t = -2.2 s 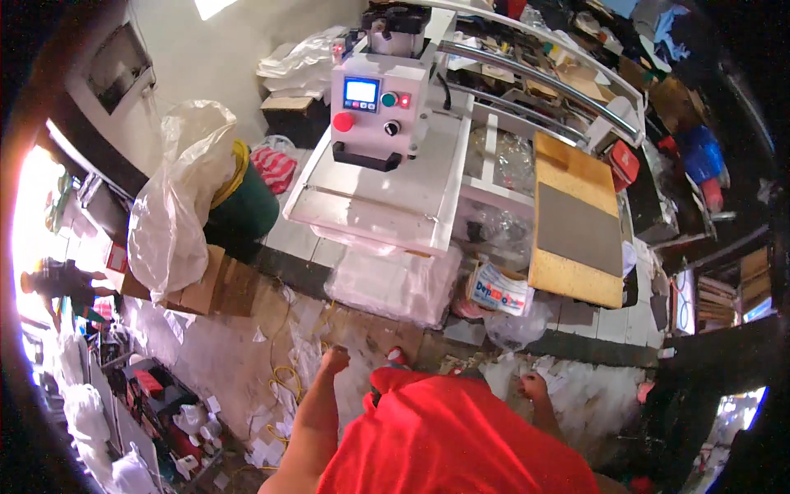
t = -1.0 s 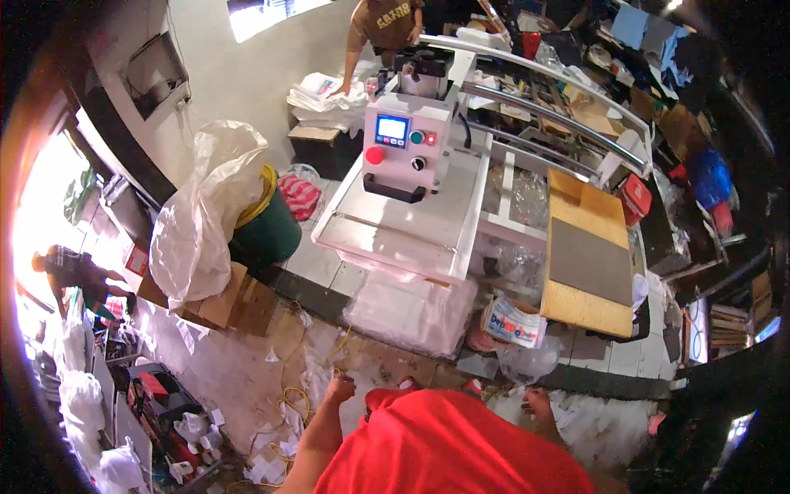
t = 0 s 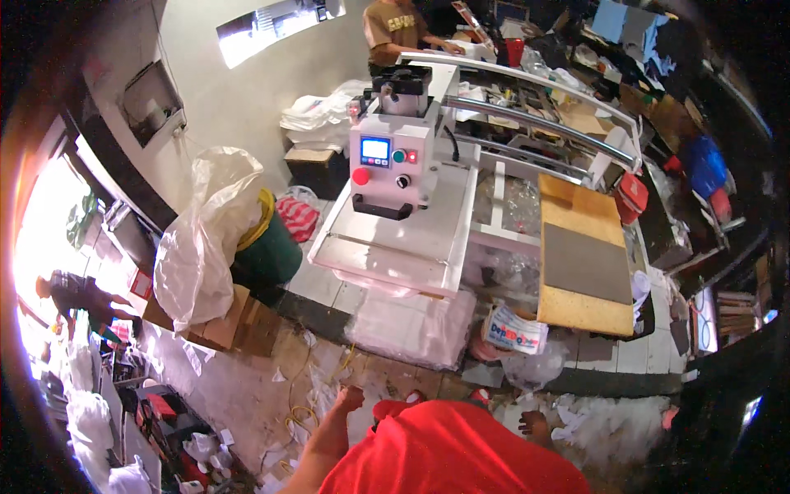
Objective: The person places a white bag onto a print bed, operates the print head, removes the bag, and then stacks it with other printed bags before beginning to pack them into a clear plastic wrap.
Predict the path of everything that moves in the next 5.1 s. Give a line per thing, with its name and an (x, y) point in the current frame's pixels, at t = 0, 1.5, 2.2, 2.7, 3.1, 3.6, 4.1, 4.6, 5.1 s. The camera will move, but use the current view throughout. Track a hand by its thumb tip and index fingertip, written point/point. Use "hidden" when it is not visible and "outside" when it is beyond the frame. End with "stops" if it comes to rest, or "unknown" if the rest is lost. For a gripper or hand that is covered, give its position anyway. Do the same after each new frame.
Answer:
white bag with printed logo: (377, 287) (377, 287) (378, 282) (372, 316) (356, 325) outside hidden hidden hidden
left hand: (366, 396)/(365, 395) (365, 406)/(364, 406) (368, 278)/(366, 280) (355, 343)/(362, 331) (336, 364)/(335, 350) outside unknown
right hand: (527, 409)/(520, 413) (529, 408)/(526, 411) (529, 414)/(529, 416) (540, 422)/(538, 426) (546, 393)/(546, 396) (551, 375)/(553, 378) (537, 374)/(538, 373) (526, 388)/(525, 389) (525, 399)/(524, 399)

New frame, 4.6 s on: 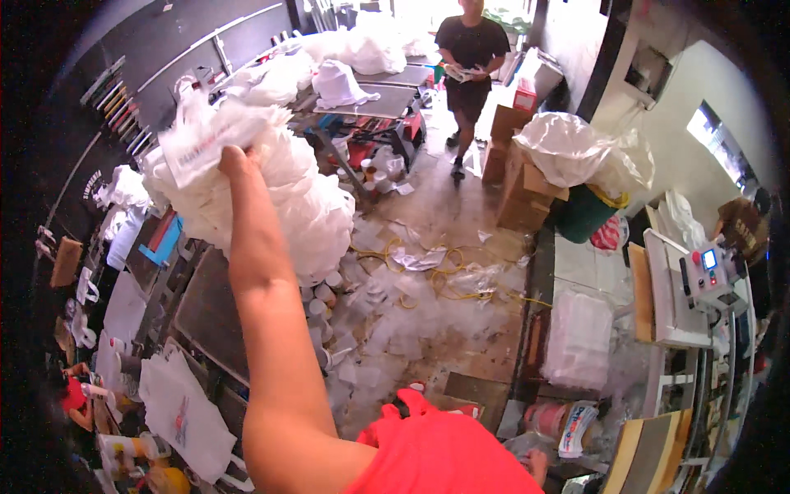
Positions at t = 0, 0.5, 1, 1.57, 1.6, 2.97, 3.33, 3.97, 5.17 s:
stack of blank white bags: (578, 338) (578, 338) (578, 338) (578, 338) (578, 338) (590, 332) (593, 330) (555, 359) (616, 357)
clear plastic wrap: (578, 338) (578, 338) (578, 338) (578, 338) (578, 338) (598, 328) (604, 325) (570, 358) (641, 349)
left hand: (220, 140)/(215, 138) (234, 140)/(239, 142) (342, 207)/(352, 211) (401, 355)/(405, 351) (412, 341)/(418, 336) (434, 290)/(432, 293) (533, 297)/(519, 293) (500, 346)/(500, 345) (543, 351)/(579, 328)
right hand: (532, 448)/(529, 449) (524, 449)/(521, 449) (521, 463)/(518, 463) (522, 480)/(518, 482) (522, 478)/(518, 480) (564, 378)/(561, 382) (555, 382)/(555, 384) (537, 443)/(520, 436) (632, 399)/(637, 399)

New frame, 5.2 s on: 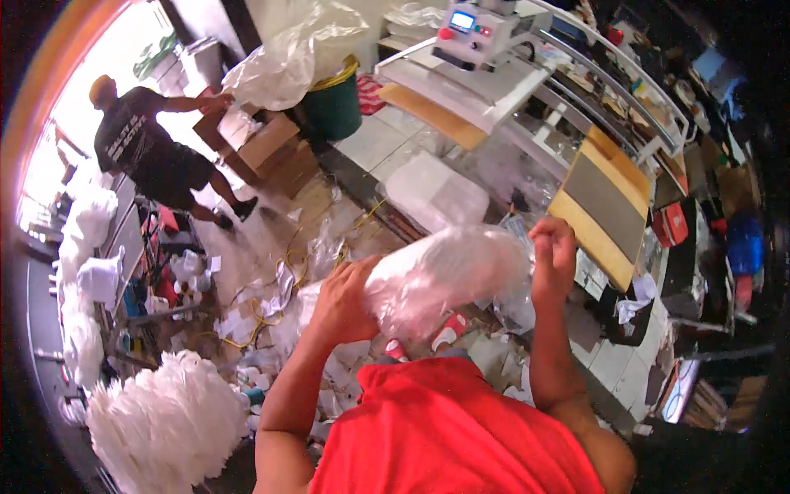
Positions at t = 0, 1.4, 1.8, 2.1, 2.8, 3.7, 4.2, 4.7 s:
stack of blank white bags: (426, 278) (664, 256) (612, 243) (620, 243) stops
clear plastic wrap: (426, 278) (643, 257) (605, 246) (617, 235) (624, 232) (610, 242) (614, 246) (617, 243)
left hand: (382, 308)/(382, 257) (627, 233)/(624, 197) (590, 250)/(599, 227) (591, 255)/(601, 236) stops
right hand: (515, 247)/(522, 236) (639, 219)/(644, 242) (600, 191)/(598, 200) (671, 166)/(666, 165) (661, 195)/(671, 198) (647, 197)/(666, 183) (655, 198)/(655, 209) (626, 214)/(625, 223)

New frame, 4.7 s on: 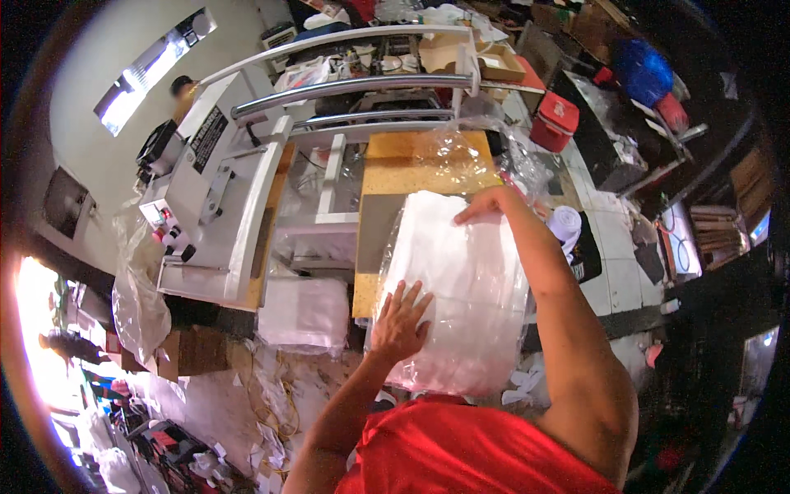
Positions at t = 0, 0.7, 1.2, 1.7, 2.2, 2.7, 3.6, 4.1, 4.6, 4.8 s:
stack of blank white bags: (454, 290) (459, 290) (473, 304) (426, 240) (411, 260) stops
clear plastic wrap: (459, 278) (476, 297) (492, 380) (380, 393) (266, 423) (300, 423) (329, 441) (295, 433) (183, 174) (327, 169)
white tie strap: hidden hidden (429, 309) (426, 244) (398, 257) stops
left hand: (427, 321)/(430, 292) (412, 351)/(366, 311) (377, 392)/(381, 379) (311, 442)/(307, 438) (230, 408)/(235, 395) (300, 417)/(318, 418) (326, 442)/(306, 422) (303, 450)/(307, 427) (293, 441)/(284, 432) (312, 475)/(308, 471)
right hand: (459, 221)/(475, 215) (510, 284)/(495, 228) (619, 290)/(626, 234) (503, 306)/(489, 288) (309, 454)/(304, 435) (319, 460)/(298, 422) (304, 442)/(306, 433) (314, 457)/(270, 449) (247, 155)/(227, 111) (339, 180)/(344, 146)

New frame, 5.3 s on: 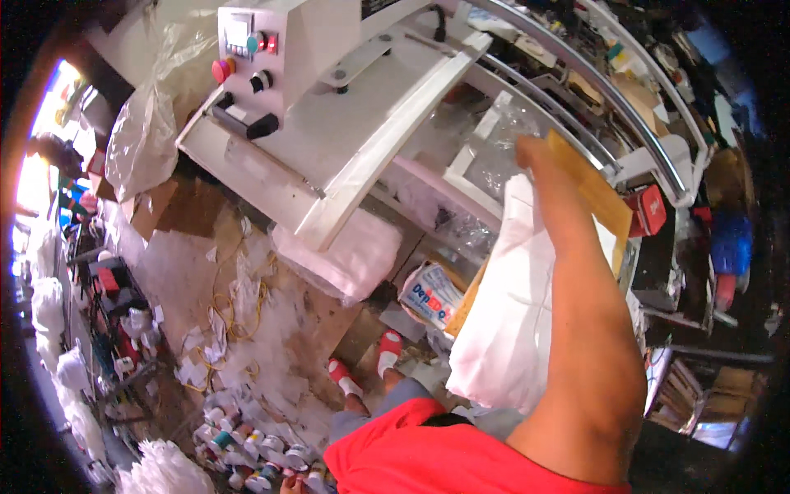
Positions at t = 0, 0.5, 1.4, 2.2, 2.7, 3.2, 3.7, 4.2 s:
stack of blank white bags: (518, 296) (518, 296) (518, 296) (518, 296) (597, 319) (548, 361) stops
clear plastic wrap: (516, 133) (508, 114) (515, 149) hidden hidden hidden hidden hidden
white tie strap: (531, 300) (531, 300) (531, 300) (548, 296) (660, 382) (539, 342) (529, 328) (598, 368)
left hand: (296, 473)/(296, 470) (314, 489)/(314, 488) (312, 460)/(312, 456) (330, 361)/(331, 350) (441, 328)/(449, 289) (492, 333)/(518, 296) (486, 357)/(501, 332) (497, 361)/(516, 331)
right hand: (518, 148)/(518, 140) (510, 124)/(510, 92) (541, 97)/(542, 91) (550, 287)/(558, 293) (691, 331)/(690, 322) (568, 378)/(575, 372) (534, 324)/(537, 322) (647, 346)/(631, 339)

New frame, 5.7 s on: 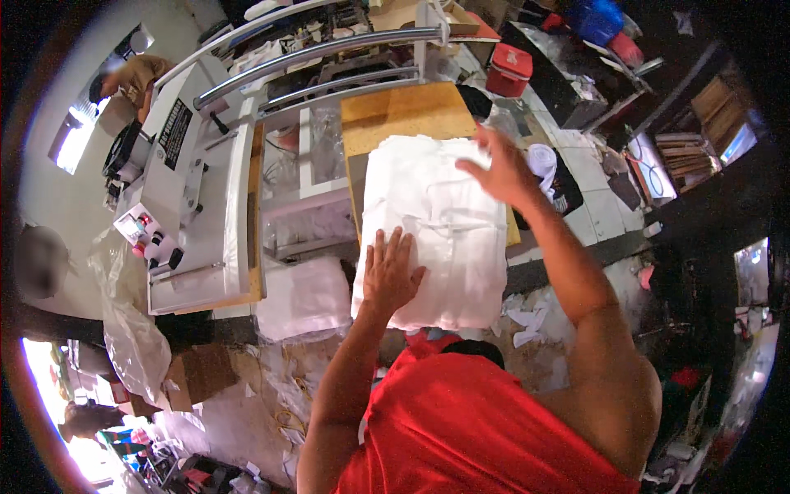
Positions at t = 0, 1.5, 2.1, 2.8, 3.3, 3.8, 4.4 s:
white tie strap: (451, 226) (545, 126) (708, 210) (485, 383) (541, 368) (477, 455) (556, 284)
left hand: (421, 266)/(407, 232) (416, 258)/(397, 228) (408, 259)/(387, 233) (481, 415)/(433, 397) (469, 429)/(467, 408) (495, 440)/(498, 409) (555, 329)/(542, 317)
right hand: (458, 163)/(474, 147) outside unknown

